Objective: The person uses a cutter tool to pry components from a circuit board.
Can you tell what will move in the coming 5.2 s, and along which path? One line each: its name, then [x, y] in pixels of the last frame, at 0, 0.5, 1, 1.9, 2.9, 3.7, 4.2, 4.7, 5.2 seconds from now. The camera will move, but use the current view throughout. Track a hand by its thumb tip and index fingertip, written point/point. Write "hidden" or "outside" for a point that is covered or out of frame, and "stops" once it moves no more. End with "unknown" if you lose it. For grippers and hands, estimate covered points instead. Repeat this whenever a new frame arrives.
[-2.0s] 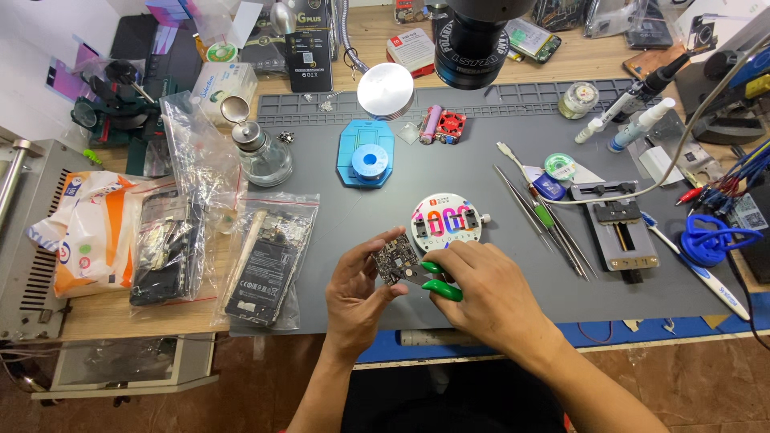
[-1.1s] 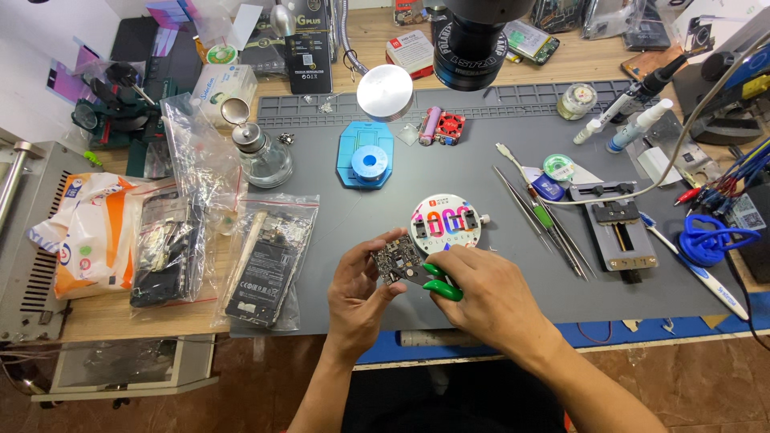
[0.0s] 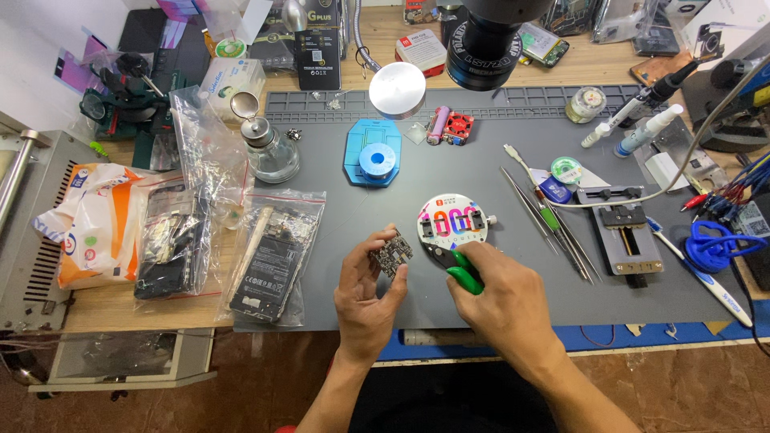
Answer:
small dark circuit board: [391, 253] [410, 257] [409, 256] [416, 268] stops
green-handled cutters: [457, 268] [455, 280] [447, 281] [451, 283] [450, 286] [452, 279] [449, 281] stops
left hand: [404, 271]/[382, 243] [413, 288]/[392, 247] [414, 291]/[394, 248] [413, 289]/[406, 242] [414, 288]/[418, 247] [408, 286]/[409, 241] [407, 287]/[409, 241] [409, 289]/[407, 237] [410, 285]/[413, 244]
right hand: [455, 278]/[461, 258] [453, 293]/[448, 259] [446, 294]/[442, 261] [444, 287]/[454, 267] [454, 298]/[461, 289] [454, 293]/[448, 268] [447, 295]/[445, 263] [447, 293]/[447, 263] [447, 294]/[452, 269]

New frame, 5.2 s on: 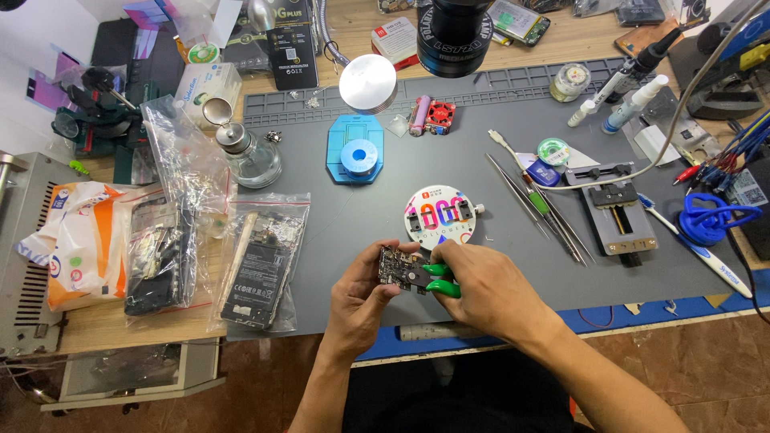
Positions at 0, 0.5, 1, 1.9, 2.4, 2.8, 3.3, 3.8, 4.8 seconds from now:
small dark circuit board: [403, 268] [406, 270] [406, 269] [400, 272] [399, 271] [398, 275] [391, 259] [392, 254] [399, 258]
green-handled cutters: [436, 280] [440, 279] [442, 276] [437, 279] [434, 280] [432, 278] [453, 268] [438, 280] [442, 277]
left hand: [396, 285]/[398, 242] [398, 285]/[403, 243] [396, 281]/[400, 239] [383, 282]/[395, 235] [381, 274]/[391, 232] [376, 268]/[398, 236] [393, 280]/[375, 229] [403, 287]/[385, 251] [404, 292]/[390, 256]
right hand: [439, 289]/[441, 264] [441, 292]/[442, 272] [447, 290]/[446, 267] [438, 294]/[434, 262] [433, 289]/[437, 266] [434, 285]/[432, 263] [455, 286]/[448, 250] [437, 298]/[434, 261] [442, 294]/[437, 267]

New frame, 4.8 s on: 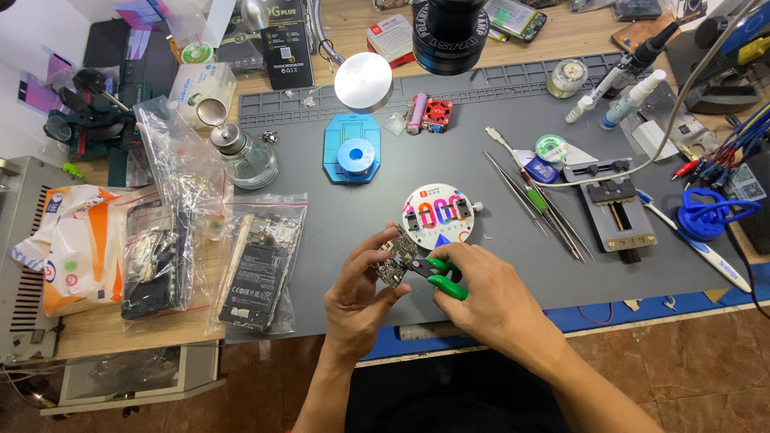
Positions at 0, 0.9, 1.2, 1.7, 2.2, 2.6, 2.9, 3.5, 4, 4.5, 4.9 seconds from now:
small dark circuit board: [397, 257] [395, 250] [396, 251] [395, 250] [395, 251] [394, 265] [393, 267] [396, 269] [400, 272] stops
green-handled cutters: [440, 275] [433, 276] [434, 276] [436, 275] [436, 274] [439, 275] [436, 279] [437, 280] [440, 283] [448, 290] [442, 284]
left hand: [403, 291]/[387, 256] [401, 286]/[383, 260] [402, 287]/[383, 259] [401, 287]/[381, 256] [398, 284]/[377, 239] [377, 285]/[379, 230] [378, 287]/[382, 231] [381, 290]/[385, 232] [386, 289]/[393, 234] [388, 289]/[404, 242] [388, 293]/[396, 243]
right hand: [441, 293]/[436, 265] [431, 283]/[436, 259] [430, 282]/[438, 257] [433, 281]/[439, 260] [434, 283]/[436, 251] [439, 293]/[435, 249] [435, 295]/[428, 252] [430, 294]/[432, 258] [438, 294]/[433, 264] [450, 305]/[456, 310] [440, 300]/[426, 264]

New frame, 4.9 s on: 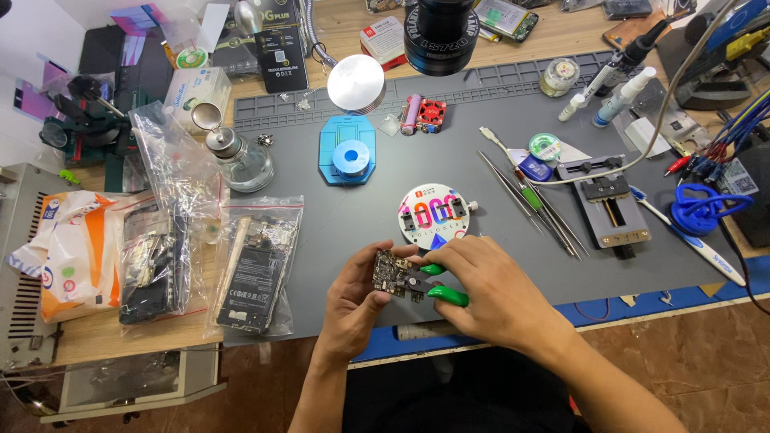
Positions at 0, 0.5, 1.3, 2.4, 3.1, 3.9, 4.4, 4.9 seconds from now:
green-handled cutters: [438, 284] [439, 282] [447, 282] [443, 274] stops
right hand: [437, 299]/[422, 264] [434, 291]/[434, 265] [446, 291]/[433, 288] [444, 288]/[438, 259] [443, 283]/[435, 258] [438, 280]/[427, 242] [432, 280]/[426, 248] [436, 277]/[420, 250]

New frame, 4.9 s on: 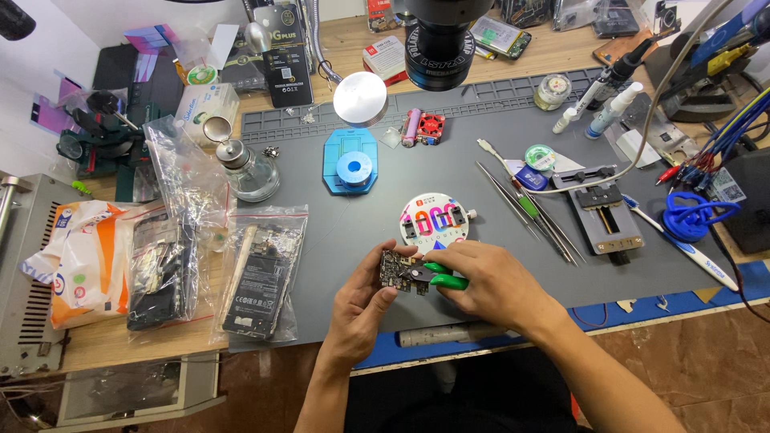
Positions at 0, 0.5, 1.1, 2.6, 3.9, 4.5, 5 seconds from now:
small dark circuit board: [403, 272] [408, 274] [395, 235] [456, 172] [443, 194] stops
green-handled cutters: [442, 275] [449, 275] [448, 227] [483, 183] [473, 203] stops
left hand: [392, 287]/[392, 242] [395, 287]/[397, 240] [376, 241]/[384, 205] [453, 188]/[452, 140] [435, 202]/[441, 163] [426, 196]/[443, 166] [431, 206]/[433, 163]
right hand: [438, 283]/[421, 257] [453, 286]/[439, 286] [445, 236]/[433, 213] [482, 191]/[475, 157] [469, 201]/[461, 191] [466, 213]/[454, 193] [466, 208]/[458, 180]

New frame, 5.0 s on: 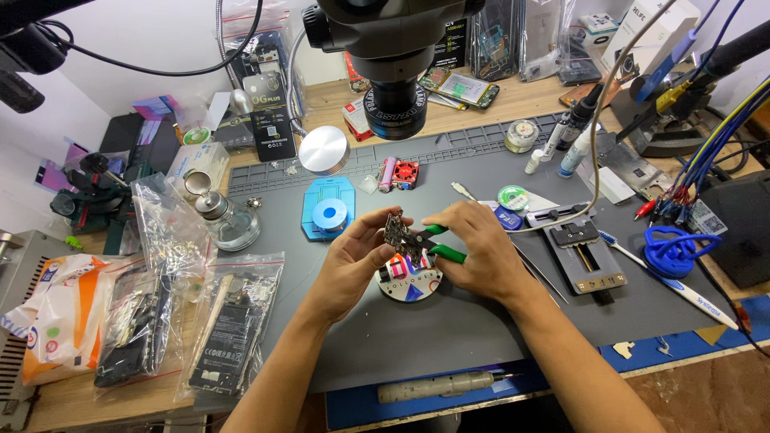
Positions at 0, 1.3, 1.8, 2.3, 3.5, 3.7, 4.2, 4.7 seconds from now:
small dark circuit board: [402, 237] [406, 241] [406, 245] [397, 240] [392, 242] [392, 248] [394, 238] [428, 215]
green-handled cutters: [440, 243] [440, 246] [440, 249] [441, 244] [429, 247] [428, 248] [434, 237] [471, 212]
left hand: [393, 248]/[396, 207] [396, 249]/[401, 211] [392, 249]/[402, 215] [388, 251]/[395, 214] [399, 246]/[402, 220] [398, 245]/[404, 238] [378, 231]/[384, 228] [406, 251]/[410, 246]
right hand: [435, 250]/[423, 222] [434, 246]/[423, 234] [435, 251]/[425, 240] [437, 250]/[424, 222] [429, 245]/[433, 235] [427, 249]/[433, 236] [441, 234]/[435, 223] [454, 217]/[448, 203]

